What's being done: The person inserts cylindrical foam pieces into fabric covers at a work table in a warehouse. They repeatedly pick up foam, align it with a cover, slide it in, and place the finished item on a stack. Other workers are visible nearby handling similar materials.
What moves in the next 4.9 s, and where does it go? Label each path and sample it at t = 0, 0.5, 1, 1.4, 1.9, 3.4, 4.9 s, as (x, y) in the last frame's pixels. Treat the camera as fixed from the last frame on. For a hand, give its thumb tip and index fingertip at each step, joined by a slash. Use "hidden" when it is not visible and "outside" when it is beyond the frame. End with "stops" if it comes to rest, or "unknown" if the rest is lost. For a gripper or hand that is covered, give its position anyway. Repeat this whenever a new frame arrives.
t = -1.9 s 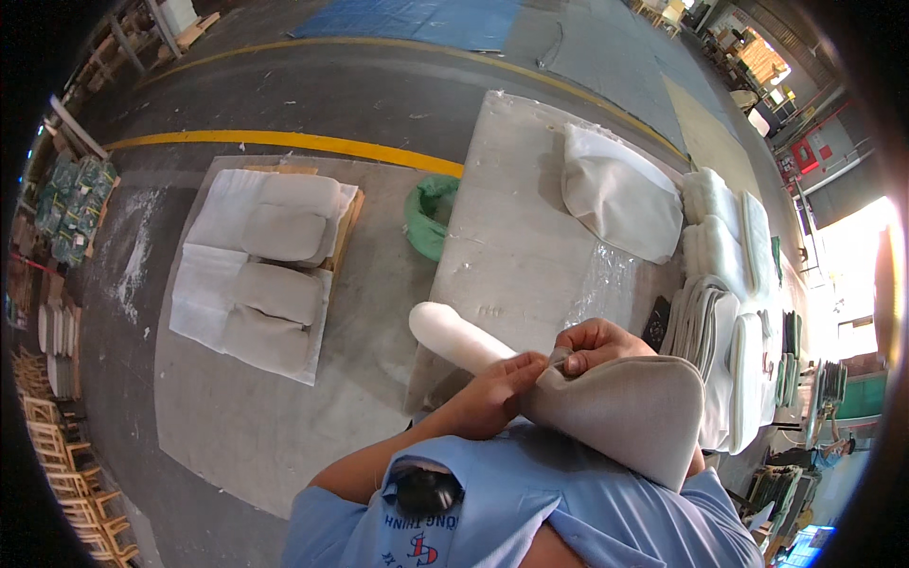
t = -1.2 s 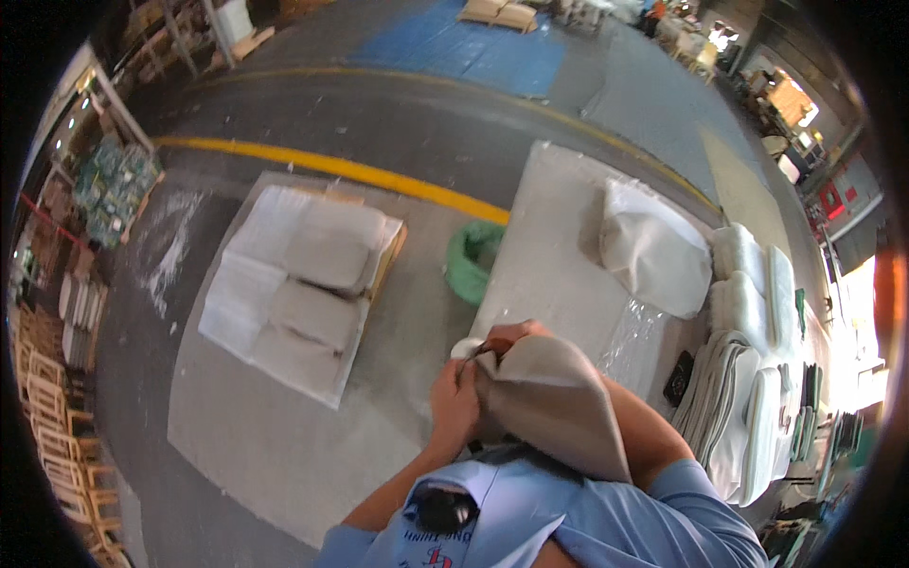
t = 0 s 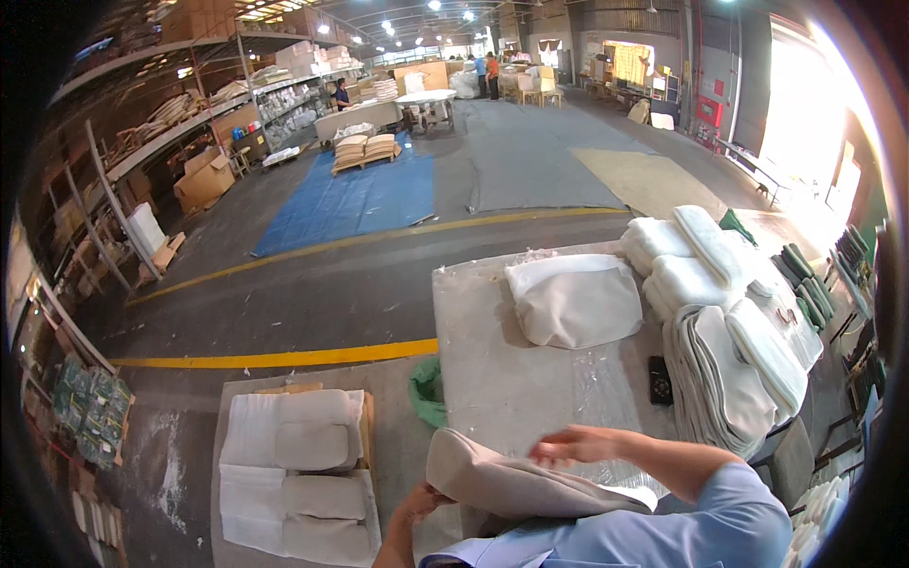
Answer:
grey fabric cover: (518, 480) (532, 475) (521, 473) (540, 471) (531, 484) (490, 499) (522, 514)
white foam insert: (636, 497) hidden hidden hidden hidden (600, 526) (596, 526)
left hand: (459, 497)/(459, 473) (466, 492)/(465, 470) (463, 488)/(461, 476) (472, 483)/(472, 473) (473, 488)/(481, 472) (411, 453)/(422, 445) (597, 518)/(613, 514)
right hand: (539, 455)/(530, 457) (610, 495)/(614, 484) (602, 490)/(608, 475) (627, 500)/(638, 482) (635, 512)/(646, 502) (589, 542)/(588, 531) (566, 544)/(549, 535)

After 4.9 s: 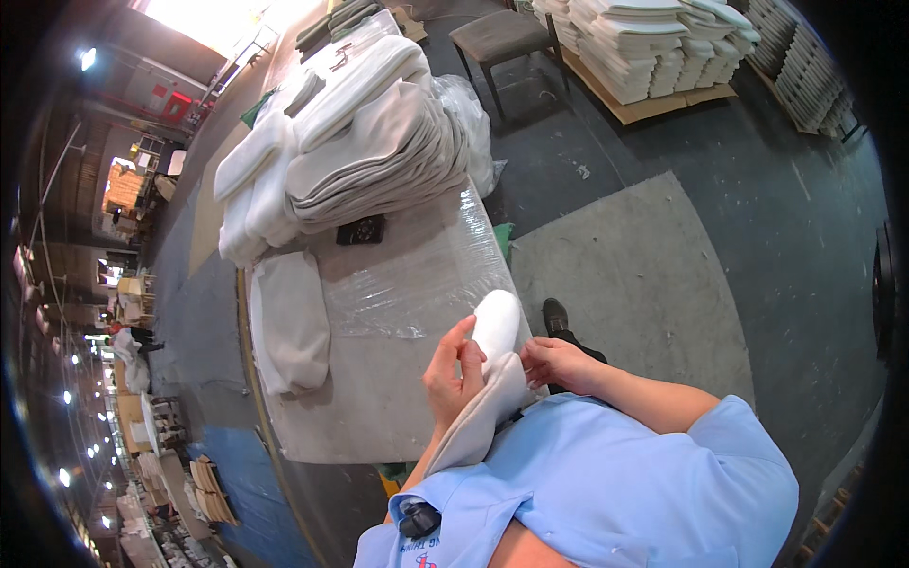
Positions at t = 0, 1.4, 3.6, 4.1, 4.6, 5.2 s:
grey fabric cover: (476, 419) (462, 442) (452, 435) (445, 431) (441, 428) (452, 421)
left hand: (471, 345)/(469, 322) (501, 394)/(499, 397) (494, 373)/(489, 375) (494, 366)/(488, 365) (498, 376)/(485, 368) (498, 362)/(493, 353)
right hand: (527, 343)/(517, 363) (513, 394)/(509, 377) (510, 378)/(507, 380) (503, 376)/(498, 375) (504, 373)/(502, 375) (509, 369)/(509, 365)

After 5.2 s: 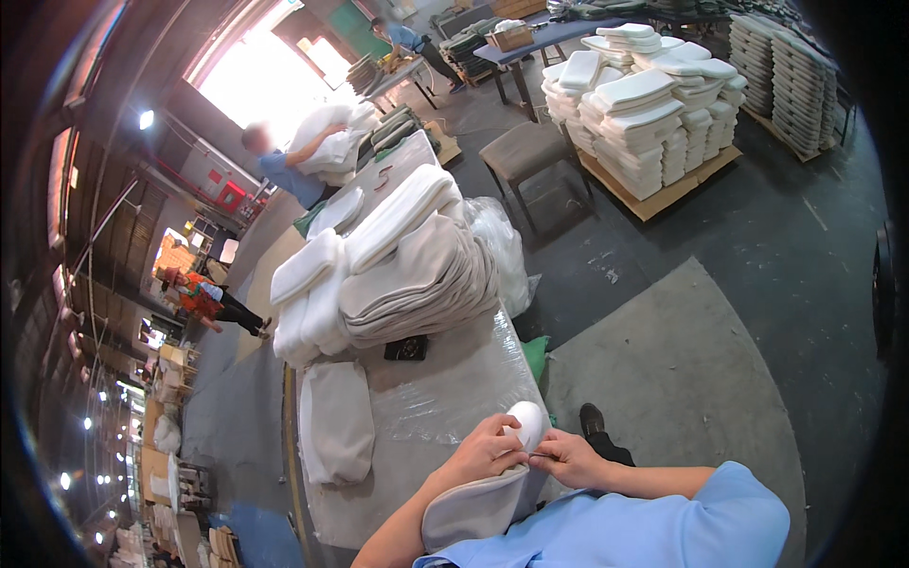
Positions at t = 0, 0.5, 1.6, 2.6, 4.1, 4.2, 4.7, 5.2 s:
grey fabric cover: (480, 508) (481, 495) (493, 463) (475, 468) (481, 462) (471, 453) (489, 423) hidden
left hand: (523, 459)/(519, 452) (521, 444)/(517, 438) (520, 412)/(523, 418) (471, 475)/(451, 448) (462, 484)/(431, 464) (455, 481)/(423, 462) (463, 459)/(442, 458) (474, 418)/(457, 421)
right hand: (532, 465)/(533, 462) (527, 448)/(526, 443) (524, 411)/(525, 420) (509, 412)/(514, 419) (525, 276)/(521, 245) (524, 276)/(529, 244) (500, 249)/(521, 224) (523, 236)/(526, 237)

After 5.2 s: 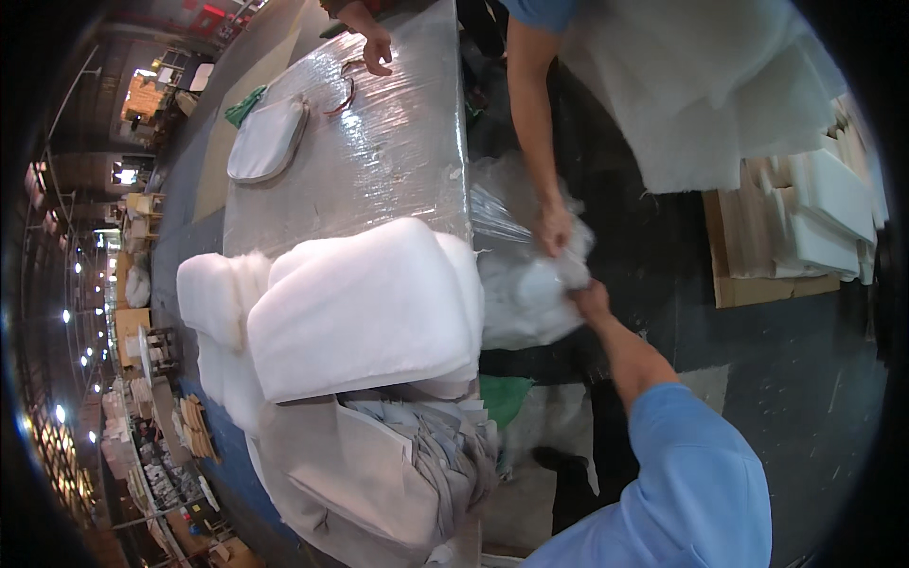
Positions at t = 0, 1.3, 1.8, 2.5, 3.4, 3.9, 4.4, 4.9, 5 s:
grey fabric cover: hidden (427, 564) (420, 567) outside outside outside outside outside outside
clear plastic bag of white stuffing: (525, 267) (607, 376) (592, 435) stops
left hand: outside outside outside/(399, 567) outside/(398, 562) outside outside outside outside outside
right hand: (566, 290)/(570, 282) (664, 378)/(683, 352) (629, 505)/(647, 488) (631, 561)/(641, 554) outside/(447, 556) outside outside outside outside

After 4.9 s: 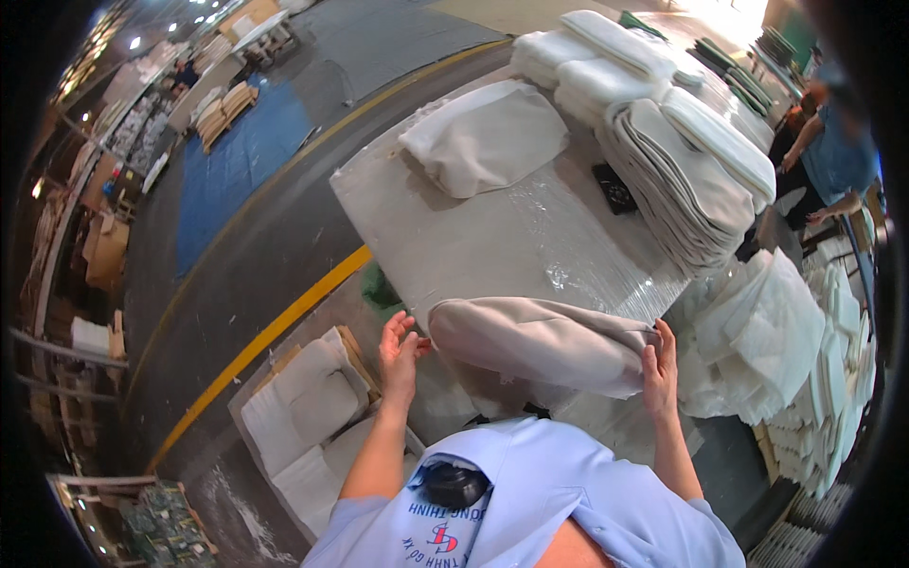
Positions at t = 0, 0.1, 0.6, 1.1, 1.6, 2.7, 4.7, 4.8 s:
grey fabric cover: (540, 345) (538, 338) (533, 340) (571, 316) (534, 261) (550, 367) (555, 413) (554, 414)
left hand: (424, 336)/(416, 316) (434, 349)/(431, 338) (515, 358)/(526, 354) (521, 310)/(521, 302) (555, 248)/(568, 261) (570, 345)/(570, 343) (579, 390)/(583, 381) (579, 390)/(583, 381)
right hand: (642, 350)/(653, 326) (618, 359)/(645, 315) (600, 372)/(619, 343) (617, 383)/(636, 374) (541, 370)/(548, 358) (582, 390)/(585, 383) (605, 398)/(604, 392) (604, 398)/(602, 392)

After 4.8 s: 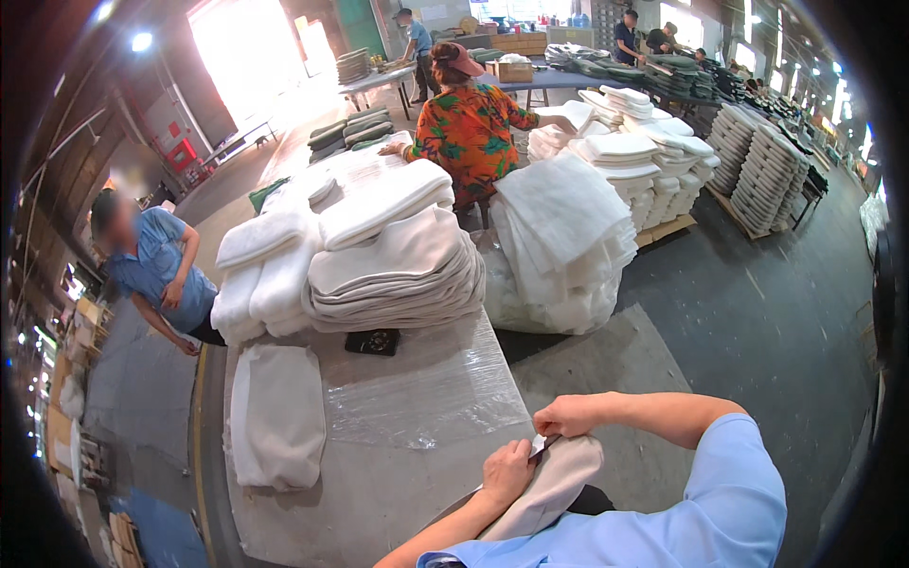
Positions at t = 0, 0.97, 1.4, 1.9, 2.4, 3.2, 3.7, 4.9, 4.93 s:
left hand: (535, 456)/(527, 451) (540, 440)/(542, 442) (538, 441)/(528, 447) (538, 441)/(523, 449) (539, 442)/(536, 439) (534, 446)/(531, 455) (526, 447)/(518, 452) (514, 445)/(508, 447) (514, 444)/(508, 446)

